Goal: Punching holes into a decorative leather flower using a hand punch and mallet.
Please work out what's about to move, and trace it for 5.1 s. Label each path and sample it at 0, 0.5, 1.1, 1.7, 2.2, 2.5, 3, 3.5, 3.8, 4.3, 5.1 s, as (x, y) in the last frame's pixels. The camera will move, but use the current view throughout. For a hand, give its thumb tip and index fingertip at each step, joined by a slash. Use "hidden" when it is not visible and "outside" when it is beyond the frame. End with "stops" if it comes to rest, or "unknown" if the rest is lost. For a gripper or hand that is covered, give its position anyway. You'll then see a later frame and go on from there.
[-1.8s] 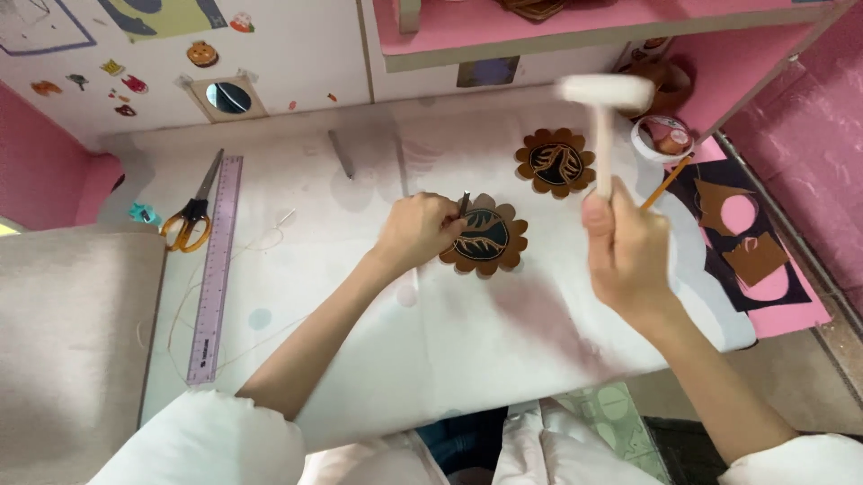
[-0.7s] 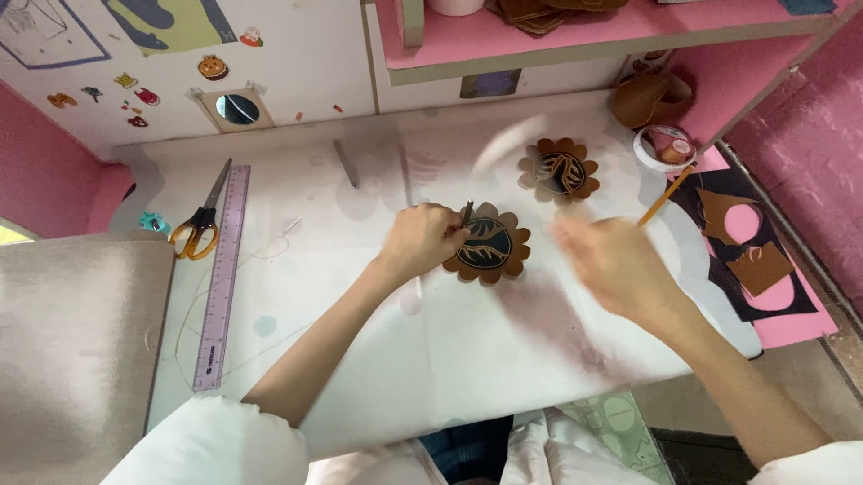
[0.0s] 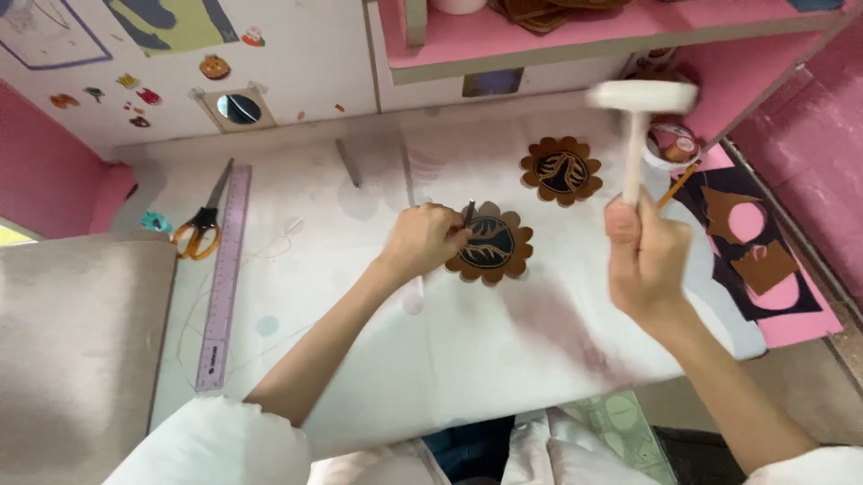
white mallet: (635, 145) (585, 170) (530, 199) (596, 171) (532, 171) (487, 187) (484, 191) (481, 190) (483, 191) (496, 187) (494, 190)
metal hand punch: (468, 216) (468, 215) (468, 215) (442, 197) (488, 219) (483, 225) (474, 221) (473, 217) stops
brown leather flower with black center: (488, 244) (489, 244) (489, 243) (478, 222) (496, 257) stops
left hand: (465, 235)/(451, 241) (466, 236)/(452, 241) (466, 236)/(448, 242) (454, 202)/(451, 223) (487, 232)/(477, 235) (475, 242)/(471, 237) (470, 241)/(463, 233) (471, 237)/(463, 227) (475, 239)/(466, 228) (478, 227)/(472, 229) (477, 235)/(466, 237)
right hand: (619, 206)/(616, 238) (605, 227)/(606, 249) (554, 247)/(558, 249) (616, 220)/(615, 259) (515, 242)/(536, 240) (487, 246)/(501, 243) (481, 249)/(499, 247) (484, 248)/(499, 247) (486, 249)/(501, 248) (497, 248)/(513, 246) (495, 249)/(512, 245)

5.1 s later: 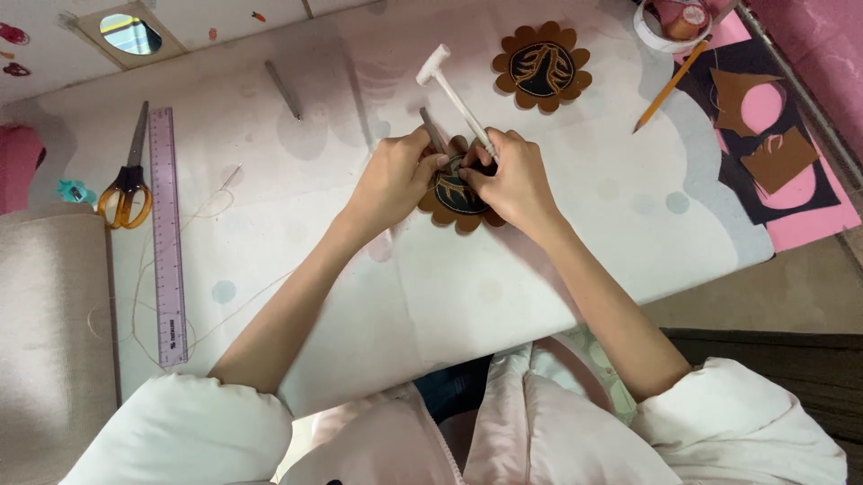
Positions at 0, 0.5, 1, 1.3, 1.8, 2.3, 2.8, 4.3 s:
white mallet: (457, 102) (458, 102) (463, 99) (573, 28) (522, 106) (504, 140) (565, 100) (676, 39)
metal hand punch: (434, 135) (435, 136) (445, 141) (450, 142) stops
left hand: (443, 161)/(430, 165) (442, 160)/(430, 166) (449, 163)/(443, 158) (441, 161)/(435, 163) (447, 163)/(449, 147) stops
right hand: (466, 175)/(485, 168) (467, 175)/(487, 167) (468, 159)/(488, 165) (600, 88)/(583, 148) (563, 151)/(581, 169) (546, 180)/(569, 196) (571, 166)/(583, 177) (638, 131)/(623, 169)

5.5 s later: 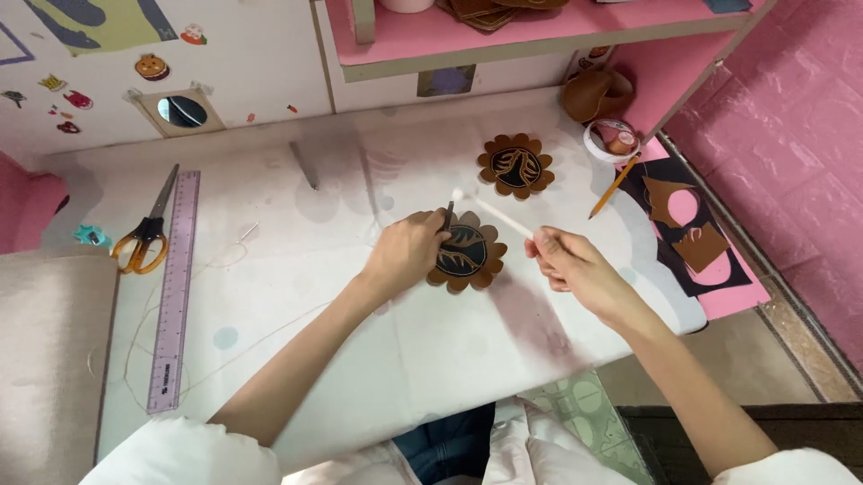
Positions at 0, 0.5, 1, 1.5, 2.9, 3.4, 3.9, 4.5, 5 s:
white mallet: (502, 217) (539, 171) (516, 205) (489, 219) (540, 172) (533, 182) (570, 186) (600, 193) (566, 163)
metal hand punch: (448, 217) (447, 220) (448, 218) (448, 219) (448, 218) (448, 220) (432, 205) (416, 204) (450, 223)
brown leather flower with black center: (462, 252) (462, 254) (461, 253) (461, 252) (461, 255) (460, 254) (462, 247) (454, 228) (466, 255)
left hand: (441, 236)/(441, 220) (440, 237)/(439, 220) (442, 240)/(441, 221) (441, 240)/(439, 230) (444, 237)/(442, 223) (442, 238)/(441, 220) (440, 229)/(432, 228) (430, 216)/(427, 229) (443, 244)/(436, 242)
right hand: (541, 232)/(530, 265) (569, 222)/(558, 226) (549, 245)/(554, 249) (523, 248)/(536, 256) (550, 213)/(560, 223) (555, 227)/(539, 232) (595, 218)/(594, 259) (628, 224)/(607, 254) (583, 213)/(573, 238)

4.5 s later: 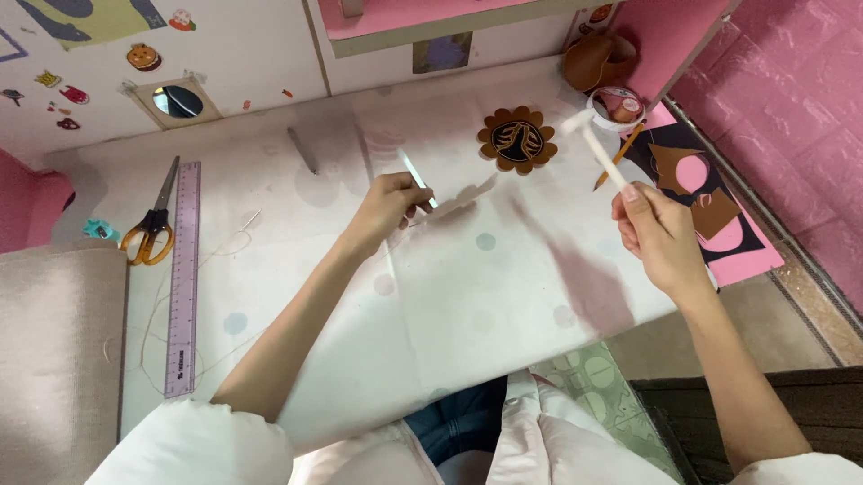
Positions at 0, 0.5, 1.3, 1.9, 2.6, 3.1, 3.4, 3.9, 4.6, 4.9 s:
white mallet: (603, 158) (566, 125) (564, 135) (597, 95) (585, 123) (536, 150) (575, 136) (540, 166) (501, 196) (503, 200)
metal hand punch: (417, 179) (452, 198) (454, 200) stops
brown leather flower with black center: (456, 202) (469, 230) stops
left hand: (431, 191)/(428, 205) (446, 219)/(439, 218) (448, 221)/(444, 216) (446, 218)/(445, 214) (449, 219)/(448, 210) stops
right hand: (633, 188)/(612, 220) (584, 175)/(576, 203) (568, 185)/(580, 193) (606, 161)/(594, 199) (585, 188)/(578, 231) (559, 206)/(564, 245) (581, 198)/(576, 225) (568, 215)/(563, 222) (532, 237)/(537, 236) (539, 241)/(545, 248)

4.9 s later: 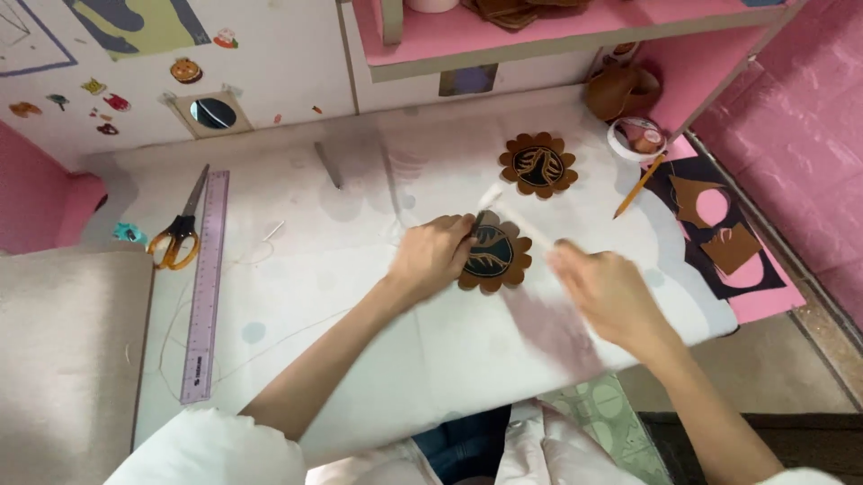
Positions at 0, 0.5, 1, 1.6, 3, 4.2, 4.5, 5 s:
white mallet: (526, 226) (642, 202) (641, 211) stops
metal hand punch: (476, 225) (480, 229) (475, 225) (441, 192) (418, 186) stops
brown leather flower with black center: (489, 253) (488, 253) (478, 256) (481, 252) (455, 234) (446, 208) stops
needle with tan thread: (274, 230) (274, 230) (274, 230) (274, 230) (398, 214) (421, 217) (422, 216) (380, 192)
left hand: (470, 244)/(470, 227) (467, 239)/(462, 238) (465, 244)/(461, 236) (448, 216)/(438, 211) (387, 218)/(399, 220) (410, 224)/(415, 221) (411, 225)/(416, 221) (369, 197)/(375, 193)
right hand: (559, 268)/(564, 275) (666, 196)/(671, 236) (494, 264)/(478, 246) (489, 267)/(475, 253) (442, 237)/(449, 216) (439, 213)/(448, 204) (435, 206)/(445, 201) (432, 204)/(445, 203)

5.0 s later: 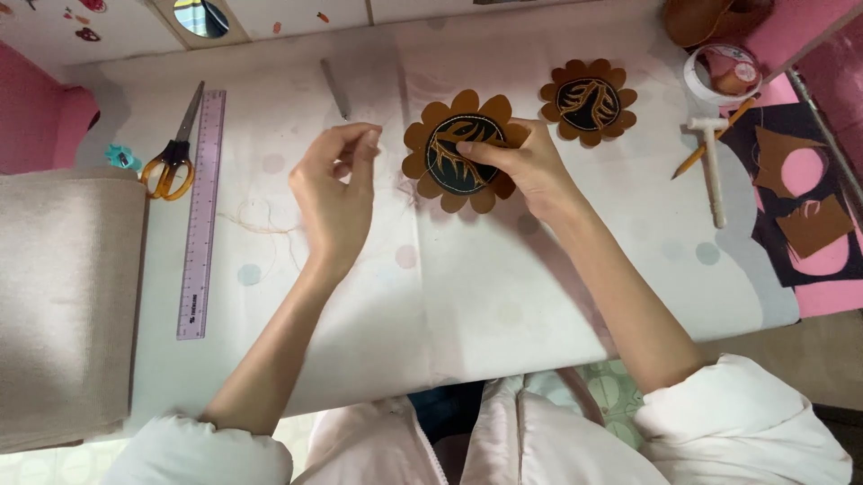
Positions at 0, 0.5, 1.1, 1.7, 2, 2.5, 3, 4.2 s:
brown leather flower with black center: (464, 152) (454, 163) (455, 164) (454, 166) (452, 169) (446, 174) (441, 184) (477, 209)
needle with tan thread: (379, 132) (418, 161) (417, 163) (417, 164) (416, 165) (412, 162) (388, 158) (283, 163)
left hand: (371, 135)/(379, 130) (411, 170)/(419, 167) (408, 174)/(418, 172) (409, 175)/(418, 175) (407, 177)/(417, 173) (405, 177)/(410, 183) (375, 156)/(386, 168) (254, 120)/(236, 113)
right hand: (447, 149)/(464, 147) (440, 153)/(456, 155) (443, 158)/(456, 161) (443, 160)/(454, 163) (443, 162)/(445, 158) (439, 167)/(421, 162) (435, 187)/(434, 185) (475, 199)/(475, 195)

